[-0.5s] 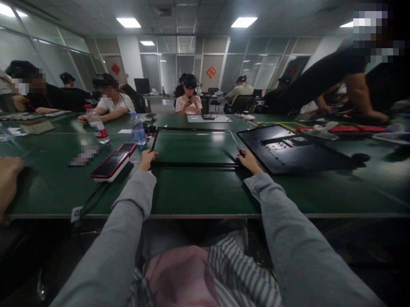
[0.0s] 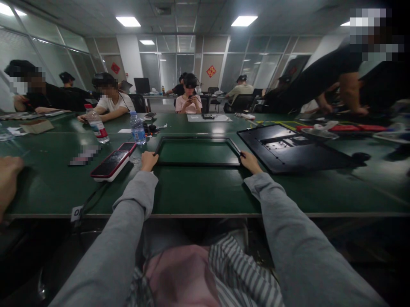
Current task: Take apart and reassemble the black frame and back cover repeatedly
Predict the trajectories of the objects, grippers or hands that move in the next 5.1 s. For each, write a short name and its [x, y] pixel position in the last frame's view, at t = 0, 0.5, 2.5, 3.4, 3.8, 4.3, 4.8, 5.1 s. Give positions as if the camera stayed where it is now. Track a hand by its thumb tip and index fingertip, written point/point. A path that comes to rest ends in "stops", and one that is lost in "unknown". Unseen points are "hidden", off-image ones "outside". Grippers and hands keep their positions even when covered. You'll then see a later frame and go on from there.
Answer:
black rectangular bezel frame: [198, 151] [199, 151] [194, 104] [202, 139] [201, 143] stops
black plastic back cover: [290, 148] [290, 148] hidden [201, 144] stops
left hand: [159, 152]/[159, 153] [168, 151]/[164, 148] [165, 142]/[160, 145] [172, 154]/[168, 150] [172, 156]/[168, 154] [171, 152]/[168, 156] [159, 151]/[158, 151] [160, 150]/[158, 152]

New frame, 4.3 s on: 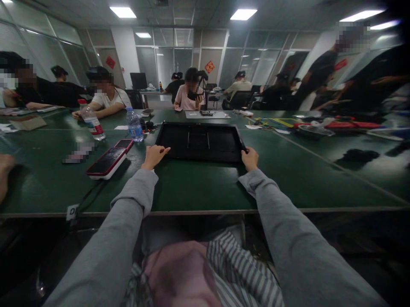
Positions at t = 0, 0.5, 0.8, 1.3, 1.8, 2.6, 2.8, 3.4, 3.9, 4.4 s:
left hand: [168, 148]/[166, 153] [157, 147]/[156, 148] stops

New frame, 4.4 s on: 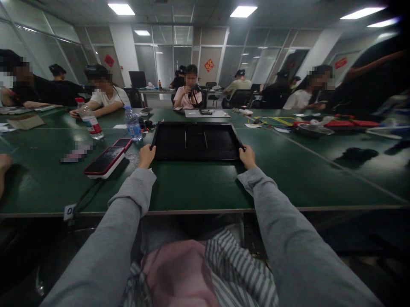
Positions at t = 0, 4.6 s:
black plastic back cover: [197, 141] [291, 143]

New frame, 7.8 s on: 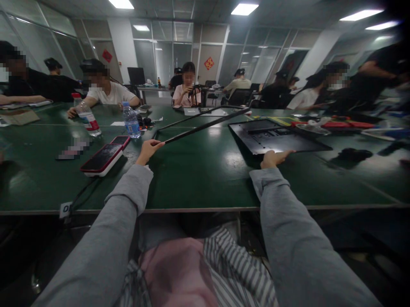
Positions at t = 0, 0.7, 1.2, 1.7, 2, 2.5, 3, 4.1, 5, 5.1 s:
black rectangular bezel frame: [202, 124] [204, 124] [199, 135] [199, 138] [197, 138] [197, 137] [196, 137] [196, 139] [192, 140] [192, 140]
black plastic back cover: [274, 137] [199, 137] [199, 137] [199, 137] [197, 138] [197, 137] [196, 137] [196, 139] [192, 140] [192, 140]
left hand: [164, 143]/[161, 144] [166, 143]/[162, 142] [168, 146]/[165, 144] [168, 145]/[165, 150] [159, 141]/[156, 141] [156, 145]/[154, 141] [155, 144]/[154, 141] [154, 145]/[151, 143] stops
right hand: [272, 154]/[285, 149] [245, 143]/[247, 138] [240, 141]/[240, 139] [240, 149]/[239, 144] stops

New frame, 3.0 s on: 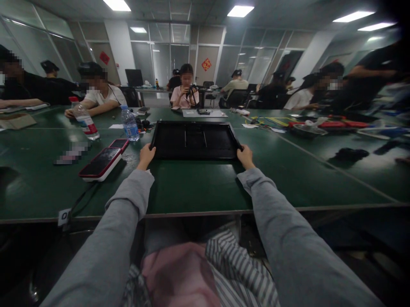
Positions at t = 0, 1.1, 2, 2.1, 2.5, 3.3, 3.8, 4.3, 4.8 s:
left hand: [154, 148]/[153, 145] [153, 148]/[150, 147] [151, 147]/[148, 147] [150, 147]/[148, 147] [150, 146]/[148, 148] [146, 145]/[142, 145] [169, 150]/[167, 142] stops
right hand: [238, 150]/[238, 146] [237, 150]/[237, 145] [235, 150]/[236, 146] [236, 151]/[236, 146] [236, 151]/[236, 146] [235, 150]/[237, 144] [218, 148]/[223, 136] [216, 150]/[222, 139] [217, 151]/[216, 143]

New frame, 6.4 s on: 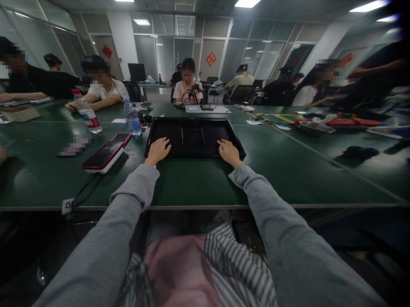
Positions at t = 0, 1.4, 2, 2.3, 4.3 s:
black plastic back cover: [193, 138] [193, 138] [193, 138] [193, 140] [293, 141]
left hand: [170, 145]/[170, 140] [169, 145]/[171, 139] [149, 139]/[148, 137] [148, 140]/[147, 141] [148, 142]/[149, 141]
right hand: [221, 146]/[218, 140] [221, 146]/[217, 142] [237, 143]/[243, 136] [234, 144]/[237, 139] unknown

